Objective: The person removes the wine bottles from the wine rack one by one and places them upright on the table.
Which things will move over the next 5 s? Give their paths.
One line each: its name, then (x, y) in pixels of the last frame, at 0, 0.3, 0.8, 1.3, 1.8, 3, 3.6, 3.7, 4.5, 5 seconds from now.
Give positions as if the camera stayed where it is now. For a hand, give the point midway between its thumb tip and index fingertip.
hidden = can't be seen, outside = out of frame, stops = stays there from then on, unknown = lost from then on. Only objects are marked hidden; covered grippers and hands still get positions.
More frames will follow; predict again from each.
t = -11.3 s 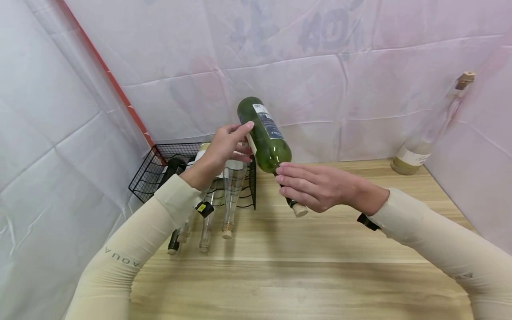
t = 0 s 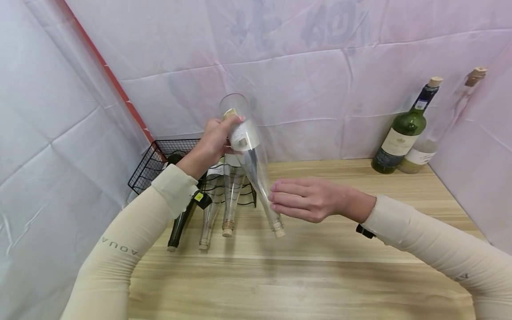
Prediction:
clear corked bottle with white label: (251, 158) (254, 159) (255, 160) (257, 162) (263, 164) (289, 160) (304, 159) (307, 159) (328, 154) (340, 152)
left hand: (251, 121) (254, 121) (254, 122) (257, 126) (262, 128) (253, 130) (250, 136) (249, 137) (251, 148) (250, 148)
right hand: (286, 210) (285, 213) (282, 218) (282, 224) (285, 229) (298, 210) (310, 192) (311, 190) (328, 170) (349, 149)

